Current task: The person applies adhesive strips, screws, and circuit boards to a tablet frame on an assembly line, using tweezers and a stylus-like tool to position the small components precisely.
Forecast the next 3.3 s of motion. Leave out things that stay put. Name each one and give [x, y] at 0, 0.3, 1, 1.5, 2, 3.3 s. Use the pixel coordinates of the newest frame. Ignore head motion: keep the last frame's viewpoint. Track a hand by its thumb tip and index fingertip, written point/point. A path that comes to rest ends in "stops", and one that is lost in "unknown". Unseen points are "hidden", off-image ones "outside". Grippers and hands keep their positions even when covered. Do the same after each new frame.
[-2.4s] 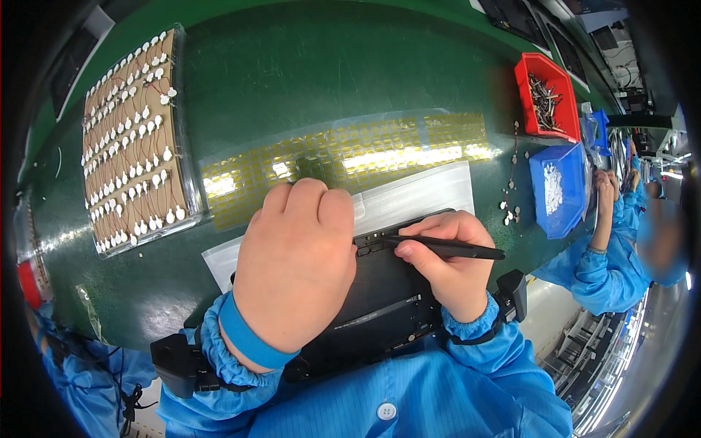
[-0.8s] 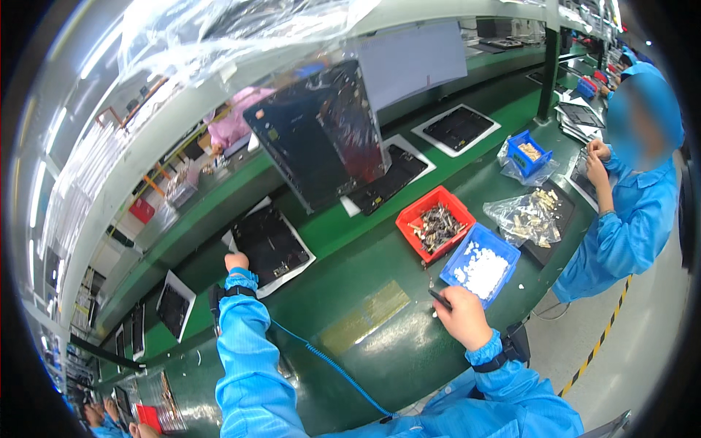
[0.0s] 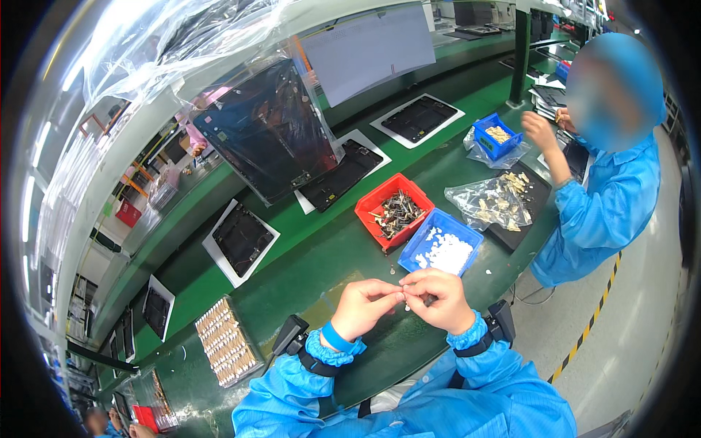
black tweezers: [428, 298] [449, 265] [437, 276] [480, 260] [484, 270] [398, 373]
black tablet frame with white foam sheet: [342, 175] [342, 175] [342, 175] [327, 195] [301, 201] [356, 379]
small coin motor with wires: [402, 288] [419, 276] [410, 269] hidden hidden hidden
left hand: [401, 296]/[404, 293] [414, 285]/[417, 278] [399, 275]/[404, 270] [291, 229]/[292, 228] [253, 218]/[255, 211] [380, 323]/[370, 308]
right hand: [407, 297]/[410, 292] [424, 277]/[426, 275] [424, 279]/[420, 265] [469, 257]/[467, 250] [463, 266]/[464, 262] [391, 383]/[395, 376]

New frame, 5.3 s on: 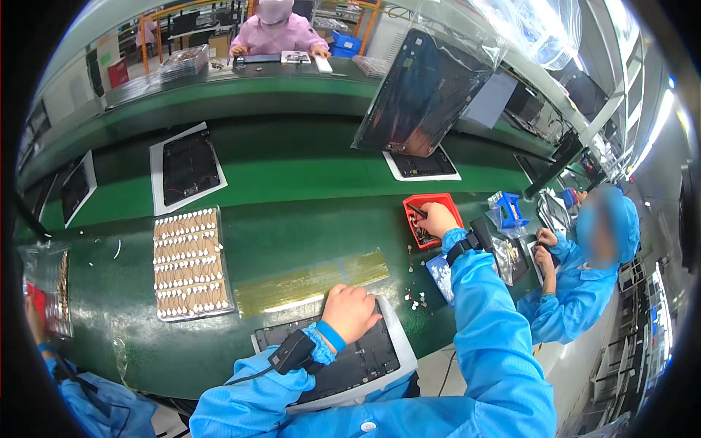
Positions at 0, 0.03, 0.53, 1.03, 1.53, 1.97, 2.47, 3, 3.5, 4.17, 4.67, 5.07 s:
black tweezers: [417, 211] [417, 211] [428, 227] [380, 218] [403, 278] [383, 286] [412, 275] [384, 284] [385, 289] [394, 290] [370, 312] [369, 311]
left hand: [376, 318]/[371, 299] [376, 318]/[371, 300] [370, 286]/[372, 274] [344, 275]/[346, 266] [340, 269]/[345, 263] [343, 272]/[346, 266] [332, 287]/[333, 278] [333, 316]/[338, 293] [331, 319]/[338, 295] [329, 319]/[336, 293] [318, 316]/[320, 310] [318, 315]/[320, 310]
right hand: [418, 226]/[422, 217] [418, 225]/[422, 218] [421, 236]/[427, 234] [386, 226]/[391, 223] [383, 293]/[383, 292] [370, 295]/[376, 292] [394, 269]/[395, 276] [365, 290]/[369, 281] [364, 292]/[370, 286] [370, 296]/[379, 290] [353, 317]/[362, 310] [349, 317]/[360, 311]

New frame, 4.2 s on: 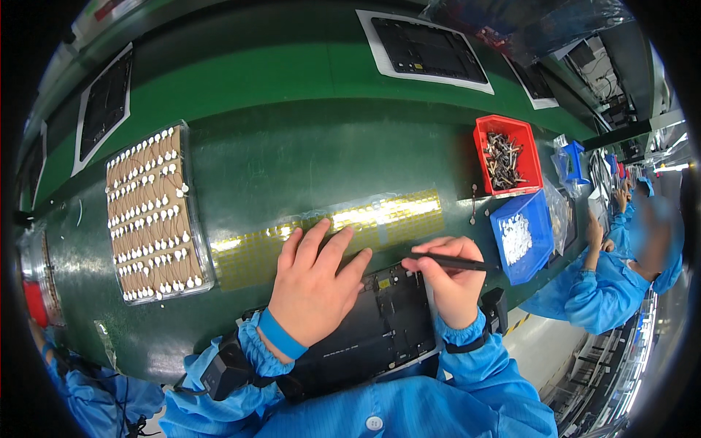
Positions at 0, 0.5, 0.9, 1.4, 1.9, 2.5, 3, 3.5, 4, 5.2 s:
black tweezers: [451, 262] [412, 287] [412, 287] [414, 289] [410, 286] [467, 301] [487, 268] [474, 276] [520, 293] [491, 281]
black tablet frame with white foam sheet: [353, 331] [353, 331] [353, 331] [353, 331] [353, 331] [349, 334] [220, 46] [200, 68] [154, 74] [154, 74]
black tablet frame with white foam sheet: [428, 50] [428, 50] [428, 50] [428, 50] [428, 50] [428, 50] [428, 50] [428, 50] [374, 42] [336, 330]
left hand: [353, 288]/[367, 255] [338, 286]/[342, 281] [338, 284]/[343, 281] [346, 285]/[341, 282] [325, 298]/[317, 283] [335, 306]/[314, 301] [170, 30]/[173, 25] [180, 54]/[178, 45] [254, 59]/[259, 57] [392, 269]/[403, 247]
right hand: [417, 265]/[431, 257] [388, 291]/[401, 282] [383, 292]/[399, 284] [382, 291]/[398, 285] [376, 292]/[390, 284] [446, 293]/[472, 290] [473, 260]/[490, 260] [451, 266]/[472, 263] [512, 279]/[517, 277] [479, 278]/[491, 270]

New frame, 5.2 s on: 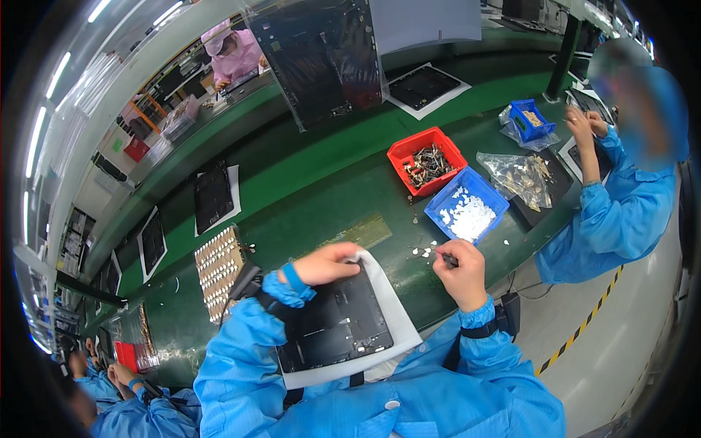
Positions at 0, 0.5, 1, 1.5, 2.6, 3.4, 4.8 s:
black tweezers: [449, 260] [436, 297] [478, 233] [426, 304] [381, 340] [425, 139] [391, 241]
small coin motor with wires: hidden [411, 276] [416, 273] [399, 311] hidden hidden hidden
left hand: [356, 270]/[365, 256] [410, 282]/[410, 280] [410, 282]/[412, 279] [378, 306]/[384, 296] [330, 275]/[329, 271] [331, 280]/[329, 274] [345, 290]/[346, 273]
right hand: [439, 261]/[441, 251] [415, 282]/[419, 275] [472, 242]/[471, 229] [402, 318]/[405, 313] [388, 337]/[384, 330] [418, 153]/[417, 149] [378, 247]/[380, 244]

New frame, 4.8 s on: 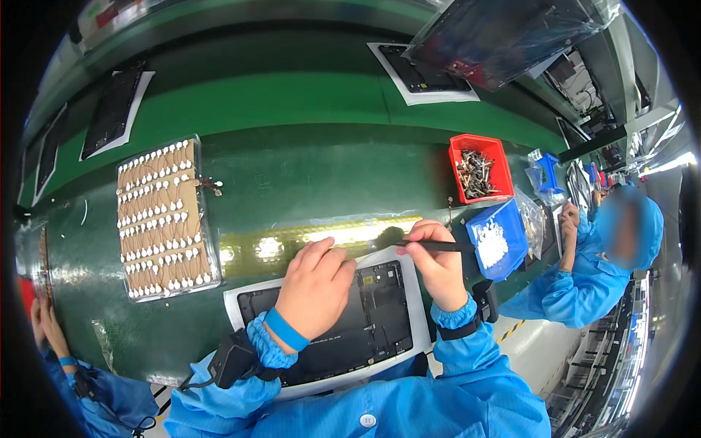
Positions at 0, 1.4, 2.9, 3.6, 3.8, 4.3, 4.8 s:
black tweezers: [429, 244] [412, 245] [395, 282] [391, 285] [394, 290] [458, 253] [419, 216]
black tablet frame with white foam sheet: [334, 323] [334, 323] [334, 323] [334, 323] [334, 323] [342, 326] [214, 52]
left hand: [343, 284]/[353, 263] [339, 288]/[350, 270] [314, 285]/[334, 277] [304, 292]/[305, 271] [306, 288]/[305, 272] [314, 287]/[313, 282] [150, 49]/[157, 46]
right hand: [409, 244]/[412, 242] [387, 249]/[392, 239] [370, 285]/[383, 275] [362, 287]/[373, 279] [359, 287]/[369, 280] [448, 253]/[449, 249] [433, 238]/[434, 230]

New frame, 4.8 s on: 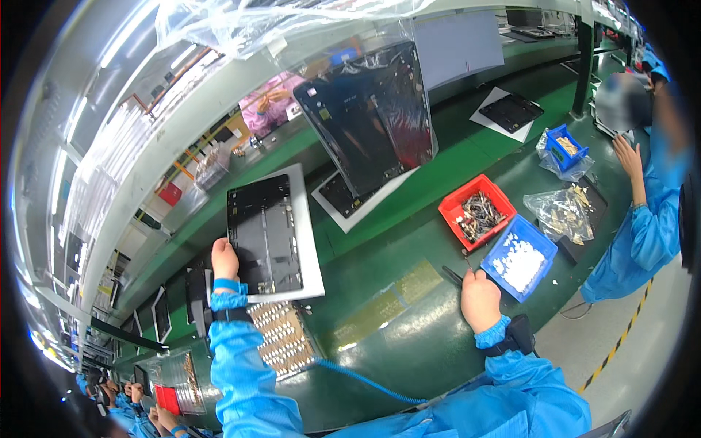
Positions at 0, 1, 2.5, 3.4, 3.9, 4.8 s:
black tweezers: [452, 275] [456, 287] [494, 299] [517, 285] [482, 340] [455, 348]
black tablet frame with white foam sheet: [266, 235] [246, 260] stops
small coin motor with wires: hidden hidden [463, 321] [479, 323] [462, 344] [433, 360]
left hand: [226, 244]/[229, 239] [316, 230]/[317, 225] [454, 330]/[455, 319] [476, 329]/[479, 322] [458, 352]/[464, 347] [427, 369]/[428, 364]
right hand: [471, 285]/[471, 278] [459, 294]/[463, 285] [467, 318]/[469, 313] [509, 292]/[510, 282] [466, 349]/[465, 342] [439, 361]/[438, 355]

